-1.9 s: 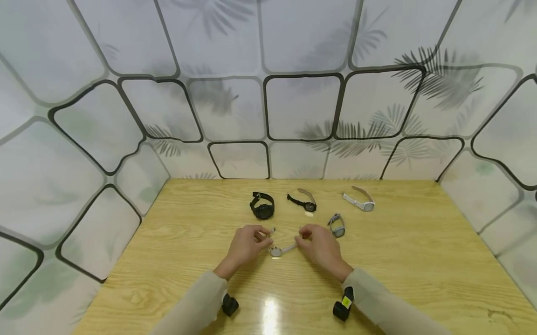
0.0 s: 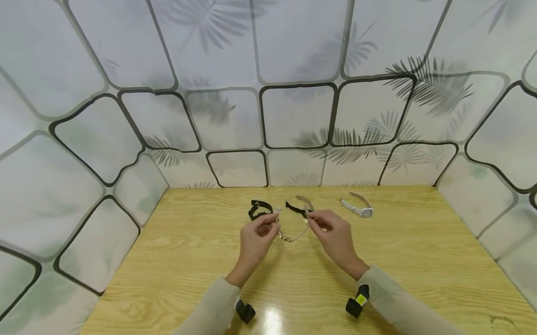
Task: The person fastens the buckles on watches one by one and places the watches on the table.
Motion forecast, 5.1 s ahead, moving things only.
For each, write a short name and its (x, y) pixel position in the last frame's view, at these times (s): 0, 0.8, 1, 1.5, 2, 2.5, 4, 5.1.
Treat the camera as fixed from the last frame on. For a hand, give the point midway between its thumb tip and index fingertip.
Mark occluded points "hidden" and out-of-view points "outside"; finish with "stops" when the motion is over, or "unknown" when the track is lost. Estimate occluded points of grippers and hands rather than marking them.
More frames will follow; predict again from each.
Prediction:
pale-strapped watch with round metal case: (288, 238) (289, 242) (289, 243) (290, 248) (292, 250) (291, 248) (292, 251) (291, 254)
left hand: (279, 219) (283, 223) (283, 224) (284, 225) (287, 228) (286, 227) (290, 234) (293, 236)
right hand: (307, 218) (304, 220) (304, 221) (304, 222) (304, 224) (303, 224) (297, 230) (295, 234)

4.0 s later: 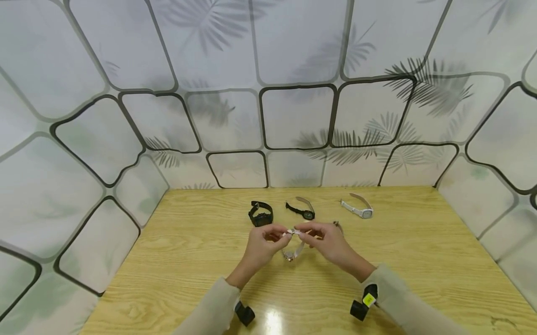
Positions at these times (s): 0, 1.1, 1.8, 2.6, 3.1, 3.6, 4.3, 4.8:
pale-strapped watch with round metal case: (291, 252) (290, 255) (289, 255) (289, 252) (286, 245) (283, 234) stops
right hand: (297, 231) (294, 235) (294, 243) (293, 245) (294, 242) (297, 229) (284, 232) (291, 226)

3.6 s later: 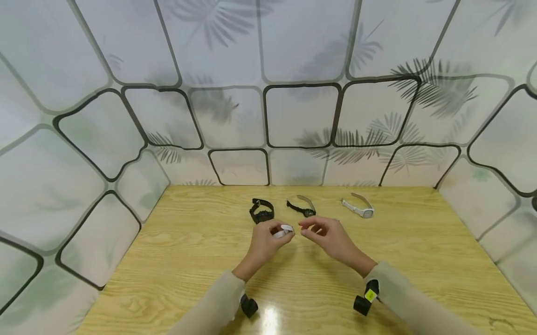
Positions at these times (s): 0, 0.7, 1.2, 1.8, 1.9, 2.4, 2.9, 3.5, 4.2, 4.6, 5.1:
pale-strapped watch with round metal case: (284, 232) (283, 234) (284, 234) (289, 237) (290, 238) (292, 238) (293, 238) (295, 241) stops
right hand: (299, 228) (286, 231) (293, 224) (297, 224) (298, 225) (298, 223) (299, 223) (304, 222) stops

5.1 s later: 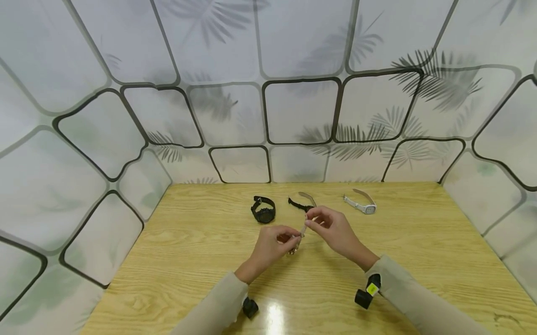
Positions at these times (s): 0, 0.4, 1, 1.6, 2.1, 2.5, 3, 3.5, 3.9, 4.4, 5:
right hand: (305, 220) (305, 221) (302, 223) (299, 226) (298, 232) (300, 228) (298, 233) stops

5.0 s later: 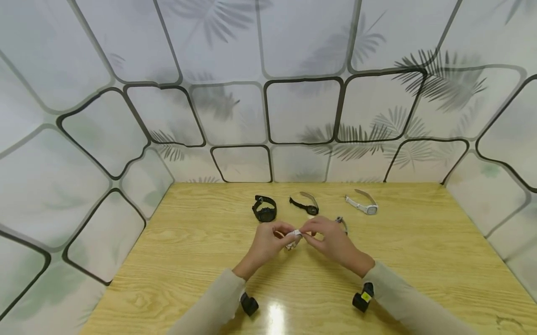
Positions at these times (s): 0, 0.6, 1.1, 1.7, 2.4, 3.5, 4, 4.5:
left hand: (298, 233) (300, 230) (300, 230) (292, 219) (289, 218) (291, 235) stops

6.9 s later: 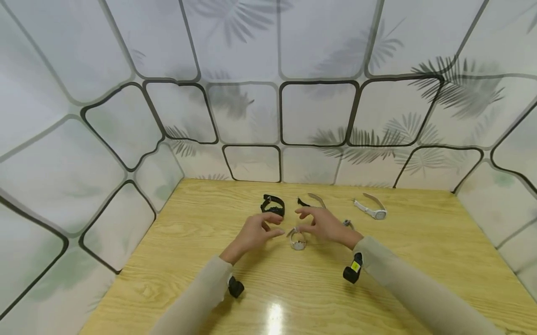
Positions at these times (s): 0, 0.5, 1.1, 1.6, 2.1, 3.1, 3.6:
left hand: (283, 225) (272, 214) (264, 203) (268, 208) (267, 208) (270, 204) (274, 204)
right hand: (295, 219) (287, 209) (281, 204) (279, 208) (279, 209) (283, 205) (288, 207)

